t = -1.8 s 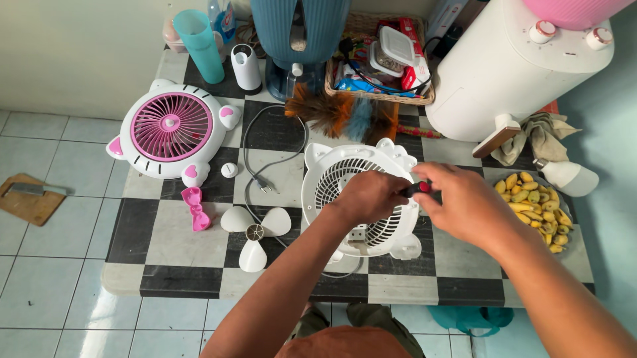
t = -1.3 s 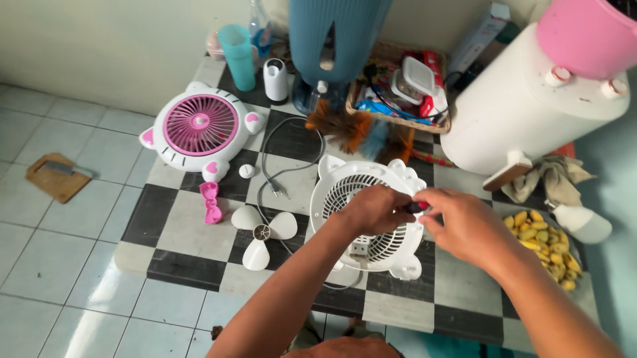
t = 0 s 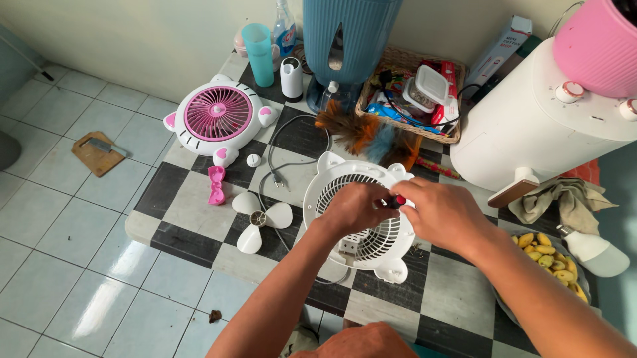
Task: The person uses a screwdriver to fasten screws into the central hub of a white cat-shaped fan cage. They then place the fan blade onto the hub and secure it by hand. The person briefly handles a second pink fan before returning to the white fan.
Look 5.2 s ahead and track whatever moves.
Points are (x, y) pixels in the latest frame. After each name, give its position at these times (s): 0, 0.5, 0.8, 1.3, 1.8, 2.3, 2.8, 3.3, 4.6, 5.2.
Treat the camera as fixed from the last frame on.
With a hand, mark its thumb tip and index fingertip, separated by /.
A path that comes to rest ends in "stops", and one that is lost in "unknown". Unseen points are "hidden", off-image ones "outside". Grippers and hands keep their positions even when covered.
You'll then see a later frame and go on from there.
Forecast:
right hand: (397, 209)/(395, 190) (400, 212)/(398, 196) (390, 211)/(399, 190) (398, 210)/(398, 190) (401, 207)/(397, 189) (398, 208)/(394, 189) (398, 206)/(401, 193) (399, 205)/(397, 190) (396, 206)/(405, 197) (401, 205)/(418, 204)

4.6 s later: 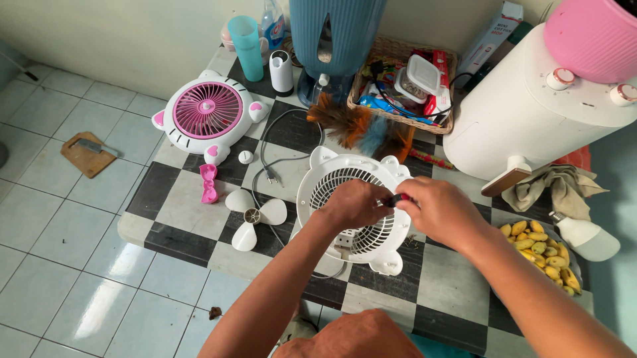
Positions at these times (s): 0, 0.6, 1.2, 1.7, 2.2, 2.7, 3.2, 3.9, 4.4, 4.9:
left hand: (390, 213)/(389, 200) (394, 209)/(391, 201) (395, 209)/(391, 198) (387, 204)/(389, 193) (392, 205)/(391, 191) (393, 204)/(388, 188) (392, 207)/(387, 191) (390, 203)/(388, 189) (376, 240)/(365, 230) (375, 278)/(363, 231)
right hand: (392, 203)/(400, 192) (397, 201)/(414, 199) (397, 205)/(395, 186) (397, 201)/(396, 187) (396, 197)/(395, 184) (394, 193)/(396, 182) (393, 194)/(401, 188) (390, 199)/(399, 187) (389, 196)/(397, 189) (378, 191)/(397, 199)

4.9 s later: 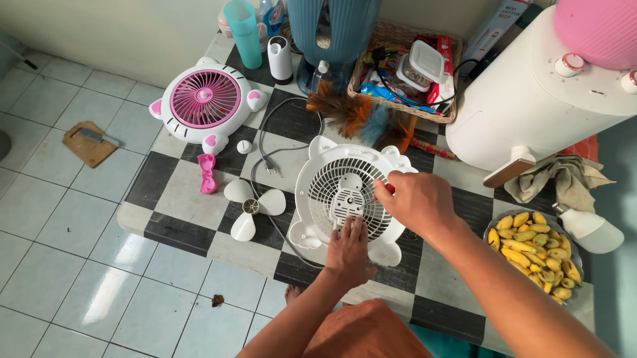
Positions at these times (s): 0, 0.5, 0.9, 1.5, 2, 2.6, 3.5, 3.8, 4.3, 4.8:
red and black screwdriver: (384, 190) (382, 192) (377, 191) (369, 197) (372, 189) (373, 194) (386, 172) (338, 184) (252, 225) (218, 223)
left hand: (373, 271)/(361, 224) (360, 254)/(356, 221) (359, 250)/(355, 222) (357, 250)/(354, 221) (357, 252)/(355, 222) (357, 251)/(354, 222) (359, 256)/(354, 222) (352, 256)/(343, 215) (253, 226)/(256, 220) (221, 234)/(220, 229)
right hand: (375, 184)/(394, 191) (390, 198)/(382, 184) (378, 192)/(393, 185) (374, 206)/(371, 193) (367, 195)/(390, 189) (380, 203)/(373, 189) (384, 168)/(406, 169) (353, 192)/(357, 187) (264, 252)/(268, 245) (264, 215)/(245, 197)

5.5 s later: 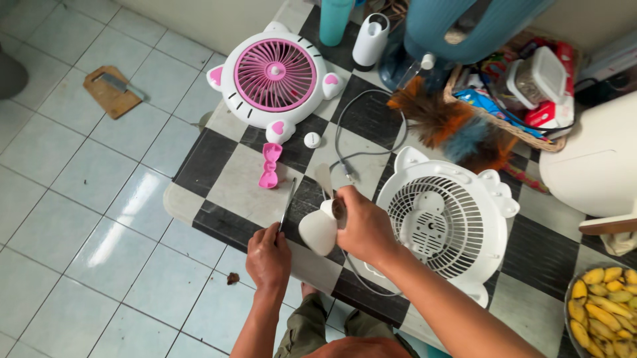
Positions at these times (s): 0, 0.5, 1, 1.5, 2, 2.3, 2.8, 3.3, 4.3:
red and black screwdriver: (283, 219) (282, 220) (272, 227) stops
white three-blade fan propeller: (334, 209) (410, 217) (479, 222) (466, 248) (471, 247) (453, 225) (435, 223) (435, 222) (442, 224)
left hand: (280, 233)/(277, 224) (287, 230)/(273, 213) (291, 216)/(271, 202) (432, 253)/(444, 219) (440, 243)/(452, 236) (428, 218)/(416, 194) (387, 212)/(364, 183) (384, 214)/(368, 189) (381, 213)/(372, 191)
right hand: (334, 224)/(339, 198) (414, 225)/(411, 213) (485, 228)/(478, 216) (458, 279)/(470, 253) (465, 281)/(487, 258) (456, 228)/(447, 218) (438, 225)/(434, 226) (439, 225)/(437, 224) (440, 230)/(447, 210)

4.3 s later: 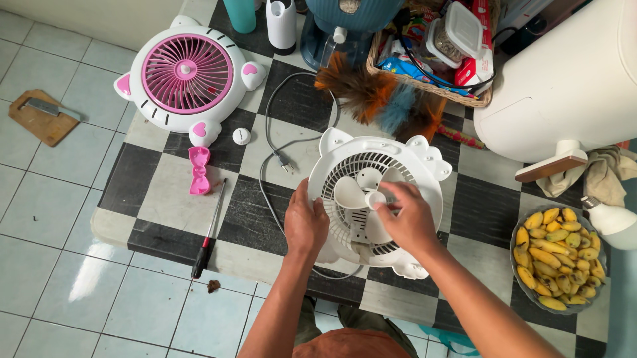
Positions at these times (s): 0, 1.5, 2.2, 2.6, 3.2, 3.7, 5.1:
left hand: (317, 200)/(306, 178) (316, 200)/(305, 178) (317, 201)/(309, 178) (317, 202)/(309, 177) (317, 203)/(308, 178) (317, 202)/(310, 178) (384, 258)/(374, 219)
right hand: (376, 205)/(381, 184) (367, 214)/(371, 191) (373, 215)/(366, 195) (370, 216)/(371, 199) (375, 217)/(373, 195) (380, 216)/(372, 196) (381, 213)/(364, 198)

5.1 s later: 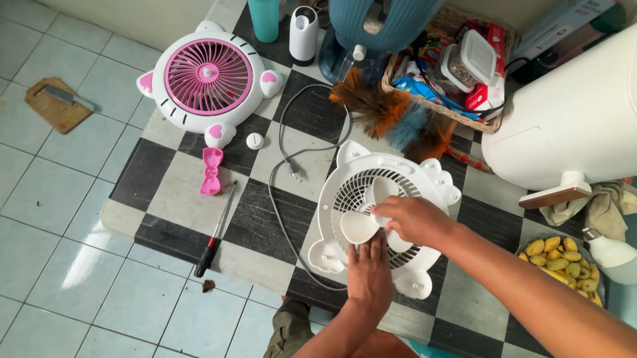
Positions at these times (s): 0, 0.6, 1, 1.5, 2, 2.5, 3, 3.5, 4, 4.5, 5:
white three-blade fan propeller: (380, 216) (379, 213) (382, 217) (381, 217) (381, 217) (383, 217) (380, 214) (379, 213) (381, 214) (385, 215) (388, 203)
white cat-shaped fan cage: (383, 218) (383, 218) (383, 218) (383, 218) (383, 218) (383, 218) (383, 218) (383, 218) (383, 215) (384, 214) (384, 202)
left hand: (386, 271)/(378, 231) (385, 268)/(376, 236) (376, 280)/(368, 245) (369, 282)/(366, 272) (372, 281)/(367, 270) (376, 283)/(370, 268) (399, 282)/(374, 234) (399, 283)/(373, 233) (333, 224)/(313, 212) (337, 225)/(353, 217) (334, 230)/(349, 198)
right hand: (387, 226)/(371, 211) (384, 225)/(371, 208) (394, 214)/(374, 199) (440, 241)/(442, 244) (431, 231)/(418, 225) (391, 232)/(390, 205) (387, 226)/(376, 206) (385, 226)/(374, 205) (380, 230)/(379, 205) (382, 228)/(382, 204) (387, 220)/(386, 189)

